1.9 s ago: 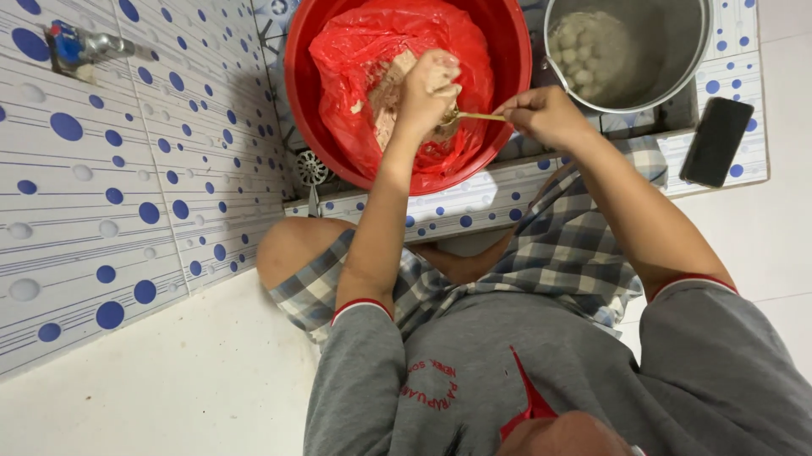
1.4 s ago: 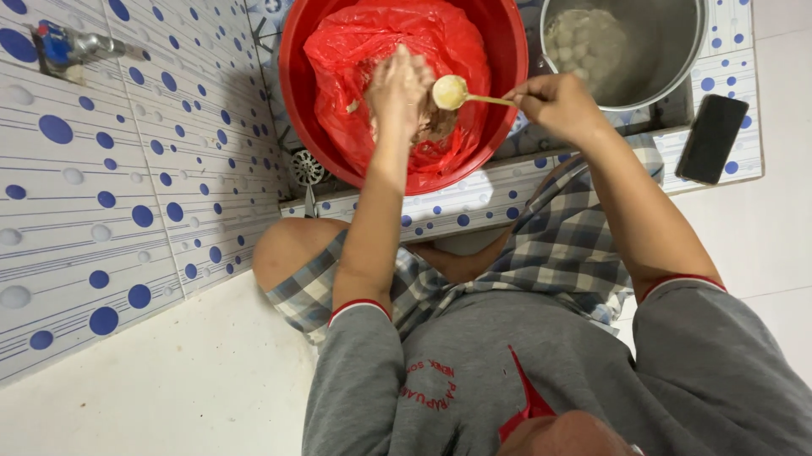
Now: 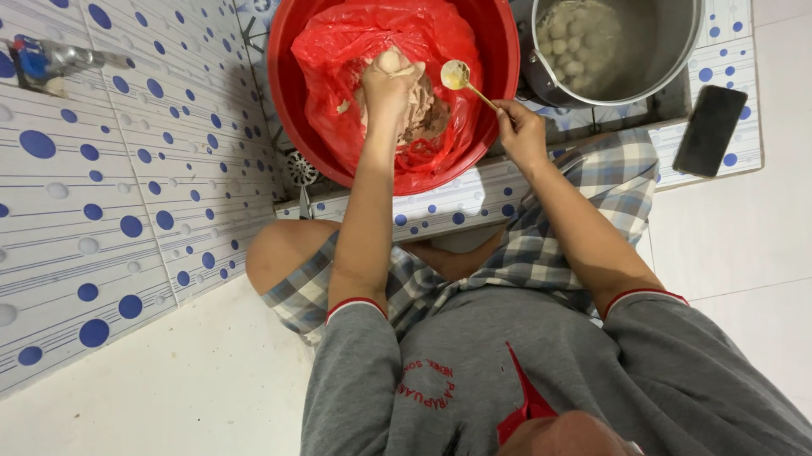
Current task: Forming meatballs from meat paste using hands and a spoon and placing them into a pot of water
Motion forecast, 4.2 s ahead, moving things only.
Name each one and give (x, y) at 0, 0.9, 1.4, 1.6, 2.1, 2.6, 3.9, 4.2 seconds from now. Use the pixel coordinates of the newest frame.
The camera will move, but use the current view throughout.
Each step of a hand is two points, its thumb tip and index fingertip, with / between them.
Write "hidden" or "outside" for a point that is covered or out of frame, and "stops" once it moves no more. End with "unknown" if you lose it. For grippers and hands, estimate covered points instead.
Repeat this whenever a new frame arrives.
gold metal spoon: (472, 87) (473, 83) (473, 82) (474, 82) (486, 64) (444, 34) (435, 66) (441, 81)
pale round meatball: (392, 60) (398, 57) (403, 56) (404, 56) (405, 53) (405, 57) (408, 64) (417, 75)
left hand: (419, 70)/(408, 63) (434, 61)/(420, 58) (441, 59)/(427, 43) (437, 63)/(422, 61) (435, 49)/(425, 58) (445, 63)/(415, 73) (442, 69)/(433, 65) (425, 87)/(425, 87)
right hand: (501, 110)/(492, 103) (501, 106)/(493, 98) (501, 105)/(494, 98) (501, 105)/(493, 97) (514, 91)/(506, 81) (496, 70)/(484, 53) (489, 95)/(471, 84) (481, 105)/(468, 95)

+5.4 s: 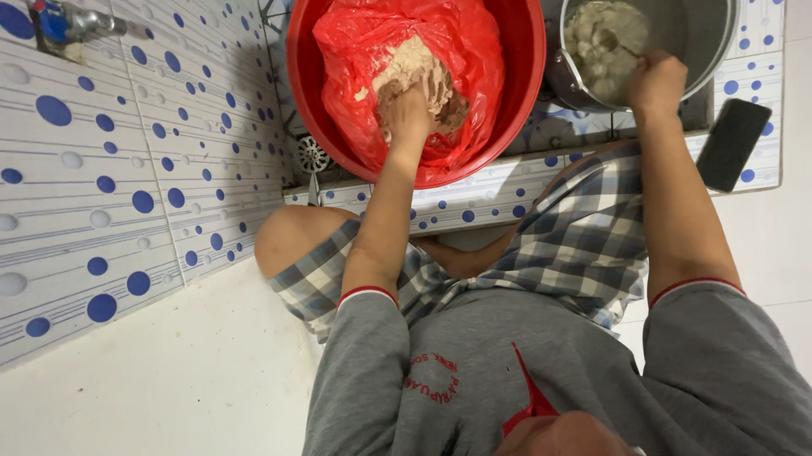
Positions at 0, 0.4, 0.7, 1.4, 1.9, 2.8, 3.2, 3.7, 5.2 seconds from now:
left hand: (423, 114)/(423, 100) (351, 92)/(350, 83) (351, 105)/(348, 95) (356, 101)/(354, 98) (318, 45)/(322, 58) (427, 107)/(443, 89) (439, 119)/(445, 106) (449, 124)/(447, 117) (393, 32)/(360, 4)
right hand: (643, 60)/(638, 56) (661, 72)/(652, 66) (660, 74)/(653, 67) (659, 73)/(650, 66) (658, 74)/(649, 68) (660, 76)/(652, 66) (658, 72)/(651, 64) (661, 71)/(653, 65) (660, 84)/(650, 77)

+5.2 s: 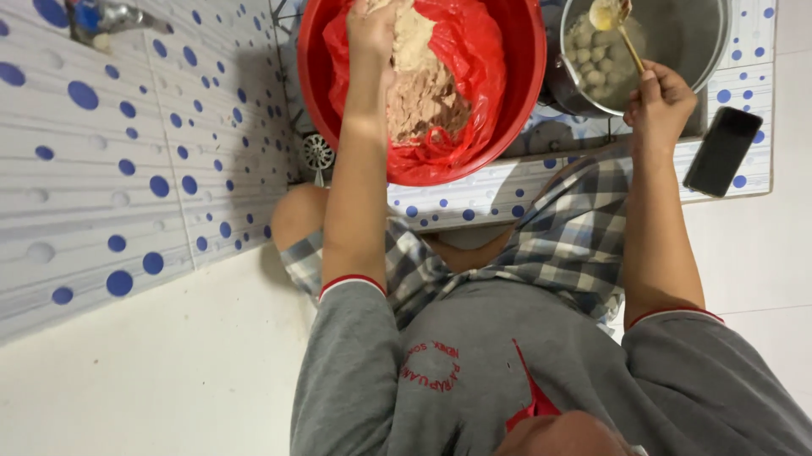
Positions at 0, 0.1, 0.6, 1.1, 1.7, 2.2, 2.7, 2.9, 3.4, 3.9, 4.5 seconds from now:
gold metal spoon: (623, 34) (611, 33) (563, 60) (567, 57) (584, 38) (584, 38) (586, 38) (585, 39) (585, 38) (585, 38) (580, 32)
lump of pale meat paste: (416, 73) (413, 77) (412, 94) (420, 84) (423, 77) (422, 72) (424, 80) stops
left hand: (397, 13)/outside (390, 20)/outside (361, 16)/(377, 20) (421, 48)/(408, 39) (432, 44)/(426, 20) (405, 0)/(410, 47) (438, 43)/(428, 32) (449, 24)/(432, 32) (442, 44)/(437, 26) (437, 17)/(436, 37) (443, 15)/(422, 39)
right hand: (649, 69)/(641, 63) (639, 70)/(630, 62) (595, 93)/(588, 86) (591, 90)/(585, 82) (599, 79)/(593, 72) (599, 78)/(593, 70) stops

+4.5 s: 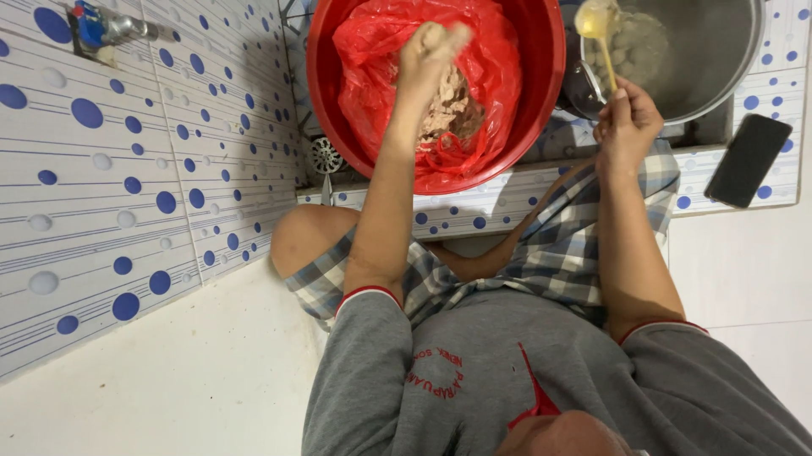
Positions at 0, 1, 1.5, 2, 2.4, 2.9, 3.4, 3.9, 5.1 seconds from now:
gold metal spoon: (604, 46) (475, 45) (486, 81) (630, 42) (641, 50) (583, 34) (491, 108) (491, 94) (524, 72)
pale round meatball: (434, 37) (445, 50) (461, 74) (606, 26) hidden hidden hidden hidden hidden
left hand: (462, 30)/(439, 53) (479, 71)/(471, 53) (459, 75)/(455, 90) (456, 94)/(452, 89) (443, 94)/(455, 91) (468, 69)/(439, 68) (476, 78)/(469, 65) (479, 67)/(480, 57) (423, 33)/(422, 32)
right hand: (620, 89)/(613, 80) (531, 78)/(512, 69) (524, 98)/(513, 96) (663, 64)/(650, 53) (659, 62)/(652, 59) (620, 66)/(615, 64) (528, 111)/(517, 116) (525, 97)/(512, 102) (550, 92)/(540, 87)

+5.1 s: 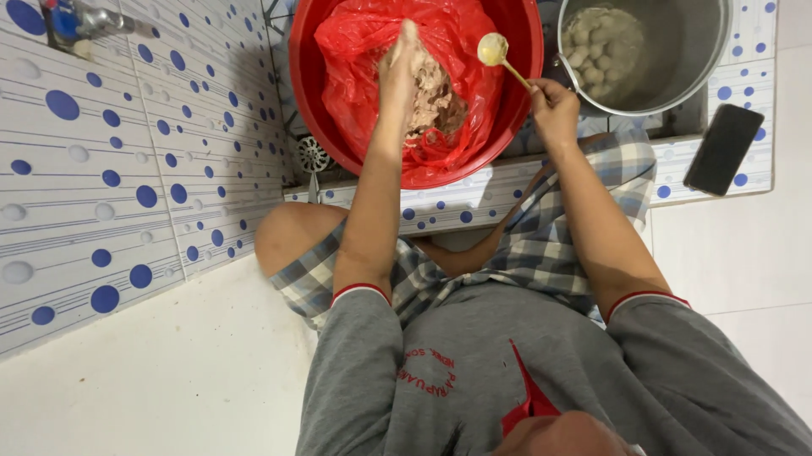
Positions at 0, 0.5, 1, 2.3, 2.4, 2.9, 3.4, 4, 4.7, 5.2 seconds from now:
gold metal spoon: (509, 67) (498, 72) (498, 72) (499, 70) (500, 71) (500, 70) (509, 56) (465, 33) (473, 81) (610, 47)
pale round meatball: hidden (412, 48) (424, 47) hidden hidden (424, 45) (432, 46) (428, 50) (447, 70) (593, 37)
left hand: (407, 28)/(407, 29) (441, 61)/(427, 58) (449, 56)/(447, 41) (438, 30)/(447, 49) (444, 32)/(446, 55) (456, 53)/(442, 55) (462, 55)/(455, 36) (467, 62)/(454, 54) (446, 82)/(446, 82) (421, 98)/(438, 89)
right hand: (535, 86)/(525, 82) (526, 91)/(516, 86) (526, 91)/(516, 85) (526, 89)/(517, 84) (527, 89)/(517, 84) (527, 89)/(519, 84) (538, 81)/(529, 73) (513, 74)/(503, 57) (512, 95)/(501, 93) (636, 56)/(628, 58)

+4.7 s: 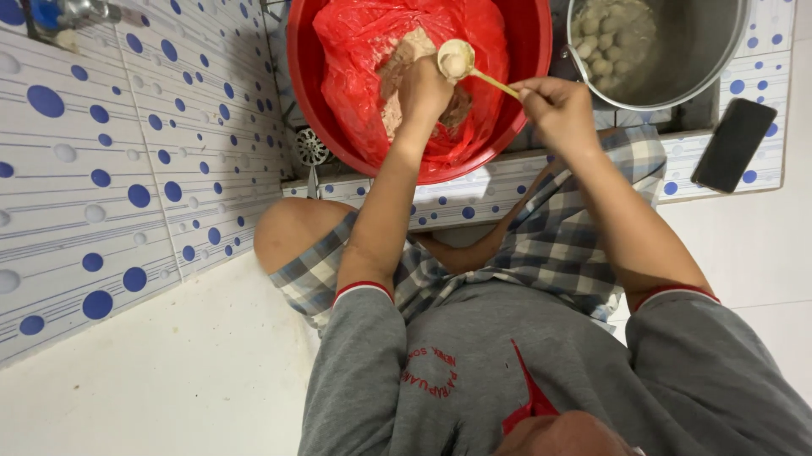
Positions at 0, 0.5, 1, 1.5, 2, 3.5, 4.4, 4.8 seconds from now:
gold metal spoon: (480, 75) (622, 38) (636, 40) (630, 39) (639, 32) (637, 40) (652, 39) (649, 37)
lump of pale meat paste: (420, 84) (423, 78) (425, 77) (419, 83) (424, 86) (427, 73) (434, 89) (436, 91)
pale round meatball: (453, 63) (604, 27) hidden hidden hidden hidden hidden hidden
left hand: (450, 75)/(451, 74) (425, 91)/(442, 81) (422, 83)/(421, 77) (421, 111)/(427, 108) (427, 127)/(430, 117) (438, 16)/outside (433, 61)/(424, 43) (423, 26)/(433, 47)
right hand: (520, 91)/(509, 88) (648, 48)/(640, 50) (646, 64)/(641, 57) (655, 71)/(646, 57) (662, 64)/(653, 54) (659, 75)/(650, 66) (669, 74)/(660, 65) (667, 75)/(656, 65)

